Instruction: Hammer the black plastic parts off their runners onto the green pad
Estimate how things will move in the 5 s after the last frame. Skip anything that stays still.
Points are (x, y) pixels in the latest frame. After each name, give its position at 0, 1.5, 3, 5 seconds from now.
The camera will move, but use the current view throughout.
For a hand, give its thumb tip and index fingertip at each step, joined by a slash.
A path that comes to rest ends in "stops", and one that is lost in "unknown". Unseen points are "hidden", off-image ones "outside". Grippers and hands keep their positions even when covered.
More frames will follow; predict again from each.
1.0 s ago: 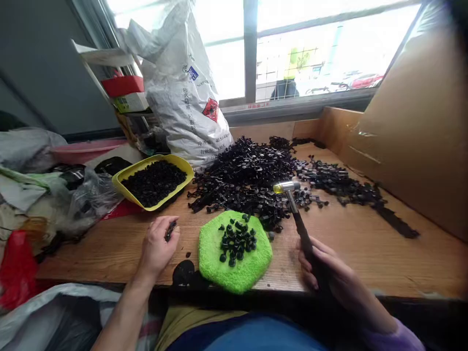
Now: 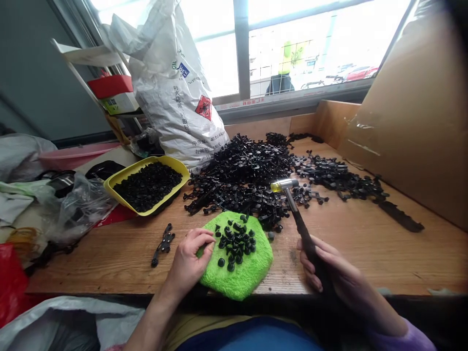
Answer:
small mallet with yellow tip and black handle: (302, 230) hidden (239, 247) (262, 223)
black plastic runner: (163, 245) (167, 242) (190, 242) (179, 240)
left hand: (212, 243)/(217, 241) (177, 234)/(174, 239) (198, 228)/(192, 236) (185, 234)/(187, 232)

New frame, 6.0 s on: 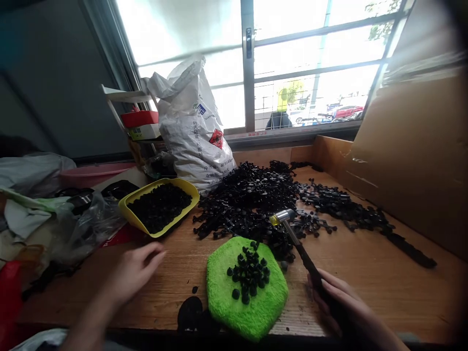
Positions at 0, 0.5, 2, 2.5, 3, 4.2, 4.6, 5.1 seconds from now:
small mallet with yellow tip and black handle: (304, 256) (312, 256) (311, 260) (310, 260) hidden (315, 263) (315, 265) (287, 292)
black plastic runner: hidden hidden (183, 253) (166, 258) (153, 275) (224, 290) stops
left hand: (178, 246)/(178, 246) (204, 228)/(207, 220) (172, 261)/(174, 257) (146, 260)/(151, 251) (157, 280)/(148, 268) (230, 286)/(225, 283) (232, 288)/(224, 287) (232, 286)/(224, 288)

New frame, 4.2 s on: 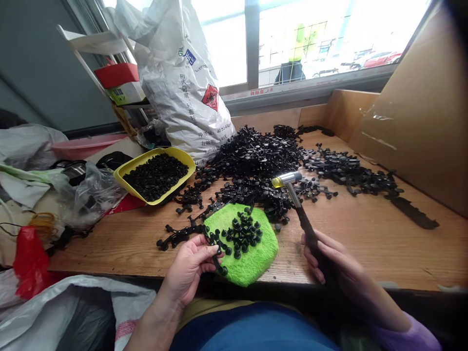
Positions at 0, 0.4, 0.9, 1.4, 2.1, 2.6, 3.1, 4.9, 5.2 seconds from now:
small mallet with yellow tip and black handle: (306, 225) (306, 227) (274, 250) (267, 259) (283, 238) (279, 239) (259, 239) (288, 229) (292, 226)
left hand: (220, 245)/(216, 243) (222, 247)/(216, 246) (222, 246)/(216, 247) (221, 245)/(214, 247) (214, 232)/(211, 235) (218, 229)/(212, 234) (219, 228)/(209, 233) unknown
right hand: (318, 240)/(316, 254) (316, 241)/(305, 249) (305, 270)/(298, 273) (301, 275)/(306, 286) (303, 260)/(300, 267) (300, 260)/(295, 264) (284, 250)/(286, 260) (297, 244)/(301, 265) (302, 244)/(300, 256)

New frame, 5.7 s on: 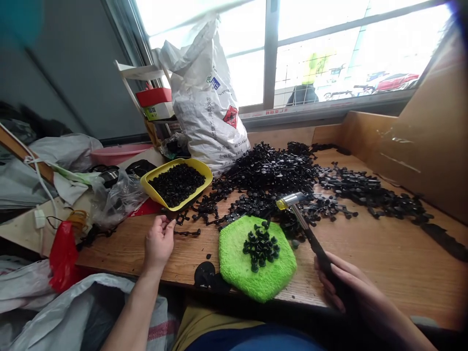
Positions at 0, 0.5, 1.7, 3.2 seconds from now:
small mallet with yellow tip and black handle: (314, 244) (316, 245) (317, 246) (304, 242)
black plastic runner: (178, 218) (170, 216) (238, 244) (225, 233)
left hand: (177, 221)/(172, 219) (166, 210)/(159, 208) (240, 245)/(234, 242) (228, 232)/(222, 230)
right hand: (329, 263)/(323, 273) (330, 262)/(322, 268) (332, 263)/(318, 269) (320, 259)/(308, 266)

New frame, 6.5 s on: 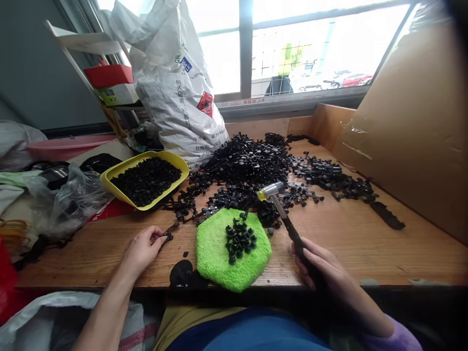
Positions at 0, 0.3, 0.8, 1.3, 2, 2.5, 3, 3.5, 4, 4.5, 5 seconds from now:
small mallet with yellow tip and black handle: (292, 232) (295, 266) (284, 279) (253, 252) (241, 234) (245, 237) (238, 241) (263, 238) (271, 238) (269, 242) (247, 245)
black plastic runner: (169, 233) (162, 251) (151, 257) (151, 255) (154, 253) (154, 254) (153, 255) (173, 242) (199, 243) stops
left hand: (166, 236)/(163, 237) (160, 254)/(161, 251) (147, 258)/(153, 253) (157, 250)/(146, 243) (160, 248)/(154, 243) (160, 247)/(155, 244) (161, 250)/(155, 241) (179, 238)/(175, 232) (202, 236)/(195, 233) (203, 235)/(197, 233) (205, 233)/(194, 235)
right hand: (304, 248)/(291, 254) (326, 293)/(315, 286) (321, 303)/(317, 309) (280, 267)/(279, 273) (263, 247)/(266, 254) (270, 247)/(270, 256) (271, 253)/(267, 257) (283, 255)/(279, 257) (292, 256)/(279, 256) (290, 259)/(284, 265) (272, 256)/(274, 265)

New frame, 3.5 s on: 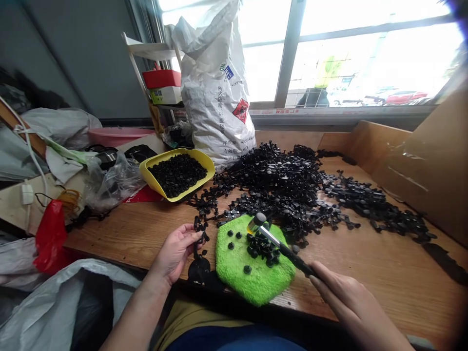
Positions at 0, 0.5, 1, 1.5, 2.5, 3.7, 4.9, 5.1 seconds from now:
small mallet with yellow tip and black handle: (288, 253) (299, 256) (296, 259) (271, 256) (289, 246) (266, 239) stops
black plastic runner: (200, 237) (222, 244) (223, 243) (222, 244) (222, 242) (221, 240) stops
left hand: (204, 234)/(199, 227) (225, 237)/(218, 233) (226, 236)/(219, 233) (229, 235)/(217, 234) (226, 235)/(220, 230) (228, 231)/(220, 230) stops
right hand: (312, 277)/(305, 278) (323, 281)/(307, 278) (321, 284)/(311, 289) (300, 275)/(301, 286) (309, 272)/(304, 281) (291, 255)/(296, 267) (293, 254)/(297, 266) (289, 253)/(296, 265)

